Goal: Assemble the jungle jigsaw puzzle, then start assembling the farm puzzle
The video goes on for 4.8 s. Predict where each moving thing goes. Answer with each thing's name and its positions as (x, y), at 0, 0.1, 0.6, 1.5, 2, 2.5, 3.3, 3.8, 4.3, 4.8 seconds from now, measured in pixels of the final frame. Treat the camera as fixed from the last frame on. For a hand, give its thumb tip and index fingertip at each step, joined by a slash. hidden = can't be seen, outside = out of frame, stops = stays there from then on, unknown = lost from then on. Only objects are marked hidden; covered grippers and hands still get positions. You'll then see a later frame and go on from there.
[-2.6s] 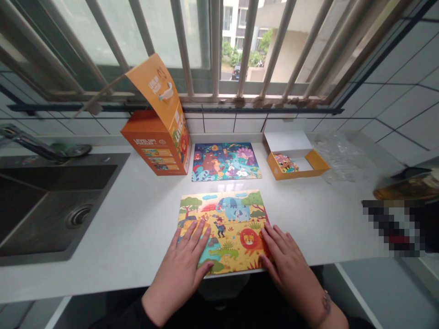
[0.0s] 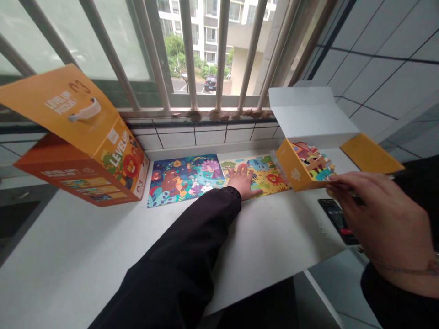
yellow jungle animal puzzle: (255, 175) (254, 174) (247, 168) (253, 169) stops
small yellow box with white lid: (333, 160) (332, 162) (307, 172) (208, 183) stops
bunch of farm puzzle pieces: (312, 162) (310, 164) (289, 174) (194, 186) (197, 182) (199, 184) (196, 182) (195, 182) (192, 178) (191, 176)
left hand: (263, 191)/(253, 172) (260, 187)/(252, 169) (255, 179)/(247, 164) (185, 207)/(184, 197) (187, 199)/(190, 198) (187, 199)/(190, 197) (186, 199)/(190, 197) (185, 200)/(188, 194) (185, 200)/(186, 192) (186, 199)/(183, 189)
right hand: (335, 189)/(333, 181) (333, 191)/(331, 183) (308, 199)/(305, 190) (203, 200)/(201, 204) (203, 175)/(215, 178) (185, 179)/(200, 182) (186, 180)/(191, 181) (185, 182)/(191, 183) (185, 192)/(194, 177) (186, 187)/(190, 169)

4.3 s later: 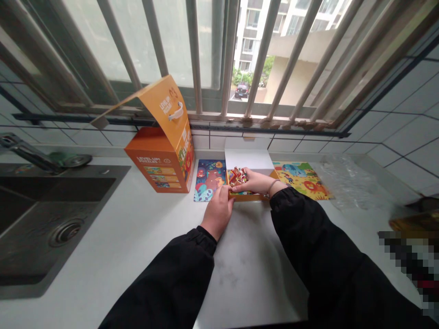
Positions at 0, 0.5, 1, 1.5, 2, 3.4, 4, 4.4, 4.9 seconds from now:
small yellow box with white lid: (251, 185) (252, 184) (254, 184) (257, 186) (260, 184) stops
bunch of farm puzzle pieces: (239, 178) (237, 177) (242, 177) (263, 173) (244, 231) (235, 237) stops
teal-backed puzzle piece: hidden hidden hidden hidden (216, 172) hidden (226, 213) stops
left hand: (230, 198)/(233, 191) (232, 198)/(231, 188) (229, 198)/(234, 192) (231, 197)/(236, 189) (221, 181)/(222, 174) unknown
right hand: (232, 191)/(238, 178) (231, 186)/(235, 169) (236, 184)/(240, 167) (261, 177)/(263, 159) (246, 239)/(242, 209) (265, 220)/(263, 223) (263, 221)/(261, 224) (264, 220)/(262, 223) (265, 218)/(264, 221)

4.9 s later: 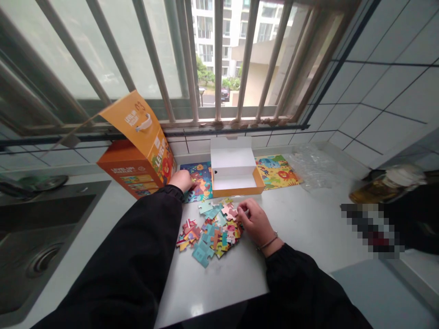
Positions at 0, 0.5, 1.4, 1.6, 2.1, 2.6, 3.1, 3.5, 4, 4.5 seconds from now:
small yellow box with white lid: (236, 180) (236, 180) (286, 178) stops
bunch of farm puzzle pieces: (215, 230) (215, 230) (215, 230) (215, 230) (212, 240) (210, 243) (216, 232) (211, 245) stops
yellow and orange puzzle piece: (194, 181) (165, 222) (148, 246) (147, 247) (155, 257) (126, 276) (126, 276) (126, 276) hidden hidden
lime green puzzle piece: hidden hidden hidden hidden hidden (239, 219) (258, 199) (267, 201) (208, 240) (211, 248)
left hand: (198, 179)/(193, 176) (174, 214)/(167, 208) (158, 237)/(156, 229) (160, 240)/(158, 227) (170, 242)/(169, 234) (202, 272)/(205, 246) (190, 244)/(191, 231) (184, 245)/(187, 236) (210, 251)/(206, 231) (209, 257)/(212, 253)
right hand: (240, 209)/(239, 212) (241, 208)/(240, 210) (292, 190)/(289, 185) (289, 193)/(289, 182) (218, 254)/(220, 227) (237, 227)/(238, 216) (260, 208)/(260, 205) (268, 208)/(267, 200) (215, 259)/(212, 238) (222, 245)/(230, 257)

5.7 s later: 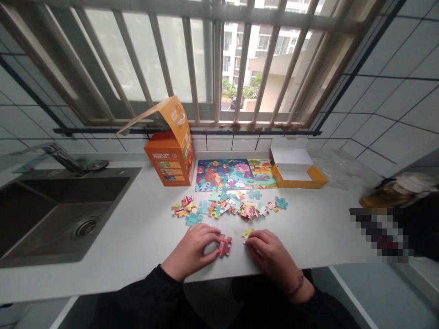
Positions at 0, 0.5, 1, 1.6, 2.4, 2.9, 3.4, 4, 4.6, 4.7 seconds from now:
lime green puzzle piece: (248, 235) (270, 228) (291, 222) stops
mint green corner puzzle piece: hidden (217, 197) (217, 197) (207, 191) (204, 237) stops
red and yellow puzzle piece: hidden hidden (229, 194) (300, 207) (294, 205) (302, 207) stops
mint puzzle piece with red tip: hidden hidden hidden hidden (196, 216) (194, 217) (169, 230) stops
mint and crimson puzzle piece: hidden hidden hidden hidden (203, 208) (203, 208) (203, 208) (205, 205) (159, 218) (152, 216)
teal-backed puzzle piece: hidden hidden hidden hidden hidden hidden (232, 199) (230, 196) (243, 185) (252, 183)
left hand: (216, 247)/(221, 243) (213, 225)/(219, 219) (220, 202)/(218, 197) (208, 192)/(208, 190) (200, 231)/(201, 222) (196, 220)/(196, 208) (177, 242)/(183, 238) (203, 210)/(210, 199) (154, 223)/(159, 219) (151, 225)/(156, 222)
right hand: (253, 246)/(247, 245) (261, 215)/(257, 210) (226, 194)/(229, 194) (303, 211)/(302, 214) (296, 203)/(292, 205) (257, 196)/(255, 191) (263, 196)/(262, 198) (228, 199)/(230, 195) (243, 180)/(244, 182) (255, 181)/(255, 181)

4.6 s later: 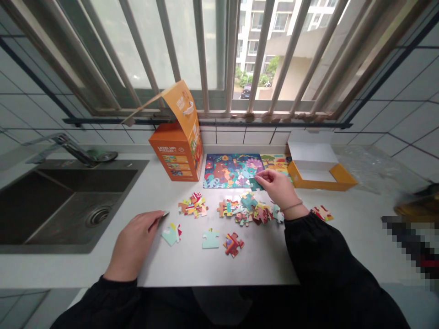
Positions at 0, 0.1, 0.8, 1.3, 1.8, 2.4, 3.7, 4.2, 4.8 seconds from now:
teal-backed puzzle piece: (255, 184) (266, 182) hidden hidden hidden hidden hidden hidden hidden
yellow-green edge puzzle piece: (248, 202) (248, 202) (248, 202) (250, 196) (256, 236) stops
left hand: (159, 221)/(165, 216) (156, 222)/(162, 218) (236, 217)/(240, 207) (223, 212)/(222, 212) (213, 200)/(220, 198) (233, 221)/(243, 215) (242, 216)/(247, 217) (233, 214)/(238, 212) (254, 210)/(252, 213)
right hand: (256, 178)/(257, 180) (270, 180)/(270, 180) (269, 204)/(266, 202) (254, 197)/(256, 196) (263, 242)/(260, 243) (282, 204)/(277, 201) (282, 206)/(275, 201) (267, 217)/(261, 211) (269, 213)/(264, 204)

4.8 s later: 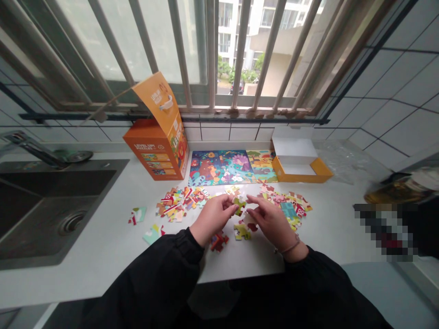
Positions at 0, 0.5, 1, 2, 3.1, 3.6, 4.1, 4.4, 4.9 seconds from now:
pale yellow puzzle piece: (239, 202) (248, 206) (250, 204) hidden hidden hidden hidden hidden hidden
pink and brown puzzle piece: (234, 207) (234, 207) (234, 207) (234, 206) (210, 200) (211, 198) (214, 199) (213, 199) (207, 192)
pink and yellow puzzle piece: hidden hidden hidden (246, 209) (229, 211) (227, 211) (235, 210) (233, 209) (232, 207)
left hand: (238, 207)/(236, 210) (247, 213)/(247, 201) (267, 246)/(266, 242) (231, 210)/(230, 206) (218, 218)/(220, 208) (218, 218)/(219, 209) (217, 217)/(220, 202) (217, 217)/(220, 206) (216, 200)/(216, 194)
right hand: (252, 209)/(247, 200) (280, 212)/(279, 208) (285, 205)/(282, 204) (248, 204)/(248, 204) (234, 209)/(234, 205) (232, 210)/(229, 209) (232, 209)/(231, 204) (234, 202)/(233, 202) (233, 204)/(233, 199)

